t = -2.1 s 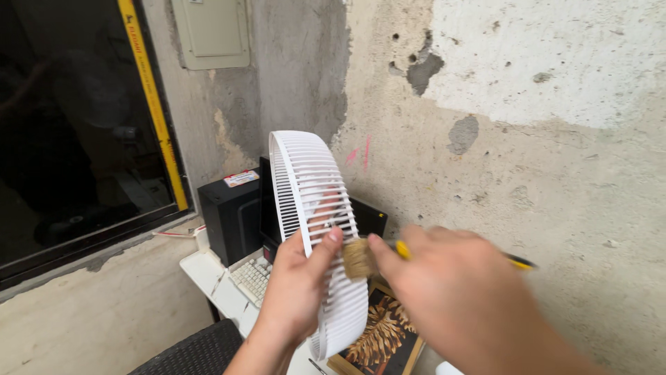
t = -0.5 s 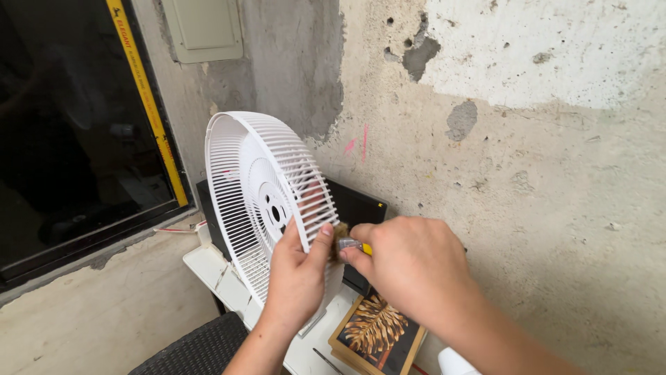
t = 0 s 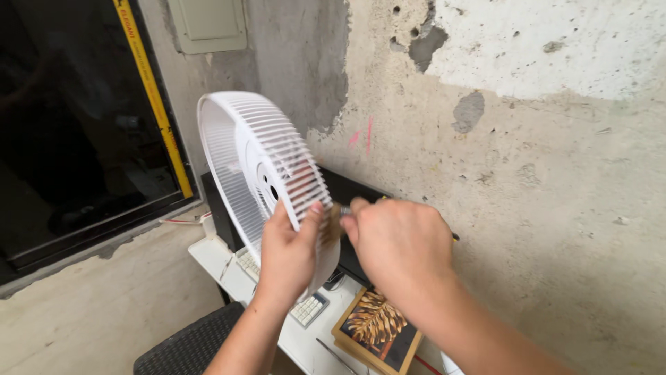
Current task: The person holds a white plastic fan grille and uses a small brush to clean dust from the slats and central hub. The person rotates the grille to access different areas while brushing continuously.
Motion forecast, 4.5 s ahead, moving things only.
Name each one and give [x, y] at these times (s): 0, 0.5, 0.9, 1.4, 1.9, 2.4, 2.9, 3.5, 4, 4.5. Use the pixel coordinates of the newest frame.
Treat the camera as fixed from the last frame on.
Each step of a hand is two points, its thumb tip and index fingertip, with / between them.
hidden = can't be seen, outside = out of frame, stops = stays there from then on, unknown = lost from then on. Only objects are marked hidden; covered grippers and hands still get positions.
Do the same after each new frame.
white plastic fan grille: [271, 187] [279, 191] [266, 190] [278, 185] [297, 194] [280, 194] [282, 193] [313, 219] [295, 202] [282, 200]
small paintbrush with yellow and black handle: [348, 214] [336, 203] [337, 208] [337, 207] [347, 204] [336, 200] [351, 186] [373, 190] [381, 210] [363, 207]
left hand: [319, 205]/[321, 193] [303, 198]/[313, 191] [293, 197]/[300, 191] [306, 198]/[313, 192] [311, 198]/[318, 193] [306, 203]/[310, 189] [304, 201]/[310, 191] [307, 202]/[317, 181] [311, 205]/[318, 196] [315, 205]/[317, 189]
right hand: [345, 220]/[362, 218] [338, 219]/[355, 221] [342, 213]/[357, 213] [338, 211]/[358, 214] [352, 222]/[370, 224] [341, 209]/[359, 210] [345, 191]/[364, 196] [371, 209]/[376, 197] [374, 223]/[363, 203] [381, 232]/[373, 212]

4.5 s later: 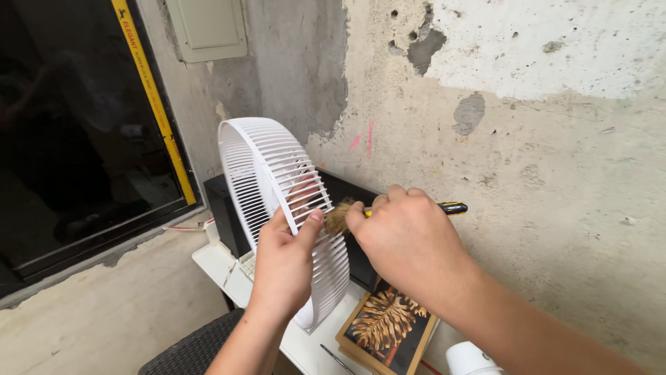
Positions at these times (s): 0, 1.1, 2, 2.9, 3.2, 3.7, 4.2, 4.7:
white plastic fan grille: [287, 206] [287, 209] [309, 178] [332, 233] [335, 236] [334, 230] [327, 215] [305, 199]
small paintbrush with yellow and black handle: [368, 214] [382, 190] [384, 180] [383, 296] [409, 300] [444, 259] [409, 254] [398, 218]
left hand: [320, 212]/[322, 195] [322, 219]/[319, 193] [334, 238]/[335, 210] [310, 188]/[314, 172] [327, 212]/[325, 190] [342, 212]/[323, 192] [345, 214]/[322, 189] [340, 217]/[314, 186]
right hand: [386, 238]/[378, 219] [375, 211]/[370, 195] [375, 187]/[387, 186] [354, 322]/[384, 278] [393, 313]/[397, 282] [435, 264]/[438, 240] [386, 257]/[391, 228] [396, 226]/[404, 204]

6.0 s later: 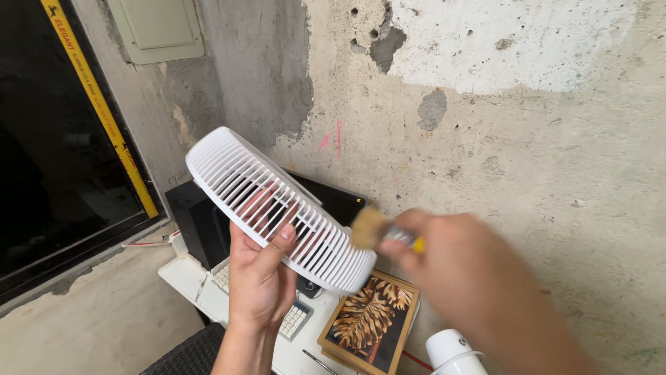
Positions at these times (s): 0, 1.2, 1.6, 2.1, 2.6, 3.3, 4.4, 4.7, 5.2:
white plastic fan grille: [281, 213] [282, 206] [279, 196] [304, 184] [288, 175] [314, 190] [298, 226] [314, 245] [285, 234]
small paintbrush with yellow and black handle: [406, 239] [381, 189] [383, 185] [400, 204] [403, 236] [399, 195] [361, 289] [376, 341] [395, 282]
left hand: [289, 227]/[267, 189] [328, 256]/[306, 218] [334, 258]/[315, 218] [349, 271]/[336, 229] [352, 274]/[341, 232] [351, 277]/[337, 231] [324, 268]/[313, 226] [250, 208]/[279, 203] [263, 217]/[267, 188]
right hand: [391, 247]/[400, 235] [375, 209]/[382, 211] [366, 189]/[385, 195] [378, 208]/[387, 204] [405, 226]/[418, 242] [377, 187]/[389, 198] [344, 320]/[373, 269] [367, 321]/[384, 312] [370, 302]/[377, 245]

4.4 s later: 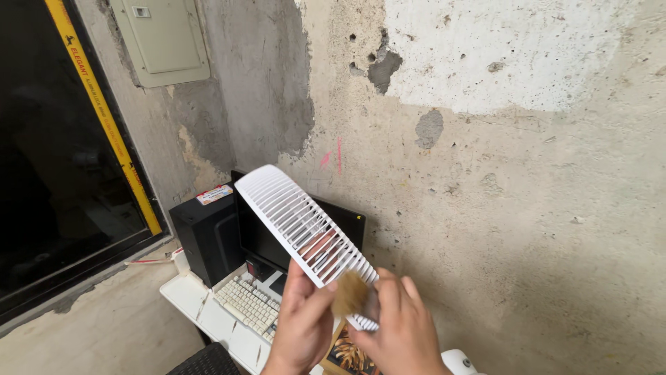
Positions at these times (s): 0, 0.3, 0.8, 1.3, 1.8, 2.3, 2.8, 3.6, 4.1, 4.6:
white plastic fan grille: [306, 240] [321, 259] [293, 248] [286, 247] [263, 224] [266, 233] [272, 226] [277, 219] [283, 222] [295, 203]
small paintbrush with yellow and black handle: [368, 304] [384, 358] [402, 297] [362, 256] [386, 252] [365, 255] [358, 231] [351, 224] [349, 212] [371, 218]
left hand: [331, 283]/[321, 240] [261, 223]/[288, 217] [273, 231]/[277, 203] [288, 249]/[277, 211] [301, 258]/[273, 203] [306, 256]/[298, 231] [332, 274]/[328, 246] [341, 282]/[344, 261] [347, 294]/[351, 279] [356, 307]/[358, 274]
right hand: [351, 335]/[380, 283] [375, 337]/[391, 328] [377, 317]/[384, 260] [376, 274]/[363, 250] [376, 260]/[379, 239] [378, 267]/[378, 256] [360, 248]/[366, 235] [362, 238]/[377, 246] [360, 226]/[367, 228] [376, 226]/[371, 219]

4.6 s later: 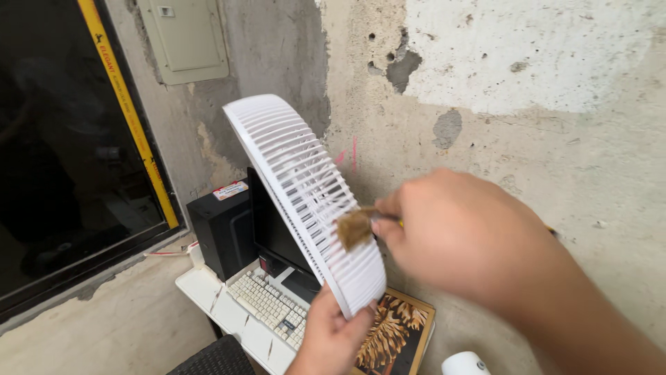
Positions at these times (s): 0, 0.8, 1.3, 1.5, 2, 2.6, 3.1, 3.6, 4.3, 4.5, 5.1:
white plastic fan grille: [310, 204] [327, 208] [293, 228] [275, 235] [270, 239] [276, 242] [288, 240] [302, 249] [283, 230] [280, 231] [284, 211]
small paintbrush with yellow and black handle: [387, 221] [384, 295] [356, 345] [390, 317] [361, 269] [343, 259] [344, 224] [348, 242] [338, 212] [324, 230] [346, 203]
left hand: [368, 309]/[371, 277] [380, 337]/[381, 280] [301, 245]/[293, 191] [288, 252]/[272, 197] [299, 260]/[282, 209] [300, 256]/[299, 233] [300, 254]/[289, 210] [294, 250]/[299, 223] [311, 265]/[306, 230] [313, 264]/[316, 241] [324, 280]/[328, 257]
right hand: [392, 229]/[387, 222] [350, 301]/[391, 260] [332, 337]/[359, 303] [369, 334]/[374, 295] [371, 286]/[376, 263] [342, 254]/[358, 255] [349, 236]/[363, 239] [351, 254]/[364, 254] [331, 232]/[363, 229] [322, 235]/[351, 232] [334, 200]/[343, 204]

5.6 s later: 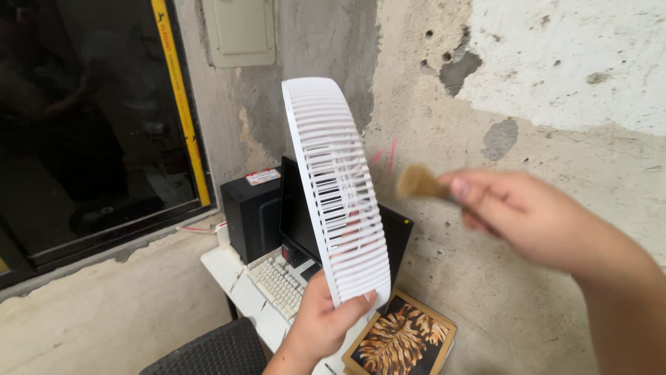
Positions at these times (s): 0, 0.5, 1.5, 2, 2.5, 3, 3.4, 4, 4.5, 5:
white plastic fan grille: [338, 196] [348, 206] [305, 226] [304, 238] [300, 232] [306, 216] [303, 232] [307, 230] [349, 253] [349, 266]
small paintbrush with yellow and black handle: [447, 191] [436, 218] [361, 349] [376, 290] [383, 270] [365, 272] [402, 229] [407, 236] [424, 229] [388, 235]
left hand: [371, 294]/[377, 270] [370, 308]/[376, 273] [327, 256]/[317, 213] [329, 267]/[323, 223] [333, 282]/[339, 261] [355, 289]/[362, 272] [342, 299]/[346, 275] [335, 311]/[337, 272] [279, 314]/[289, 239] [293, 343]/[308, 276]
right hand: [456, 194]/[436, 199] [442, 211]/[423, 206] [341, 342]/[364, 297] [380, 303]/[381, 281] [374, 279]/[379, 262] [368, 293]/[377, 276] [381, 242]/[396, 243] [376, 250]/[394, 237] [439, 245]/[440, 259] [388, 224]/[391, 244]

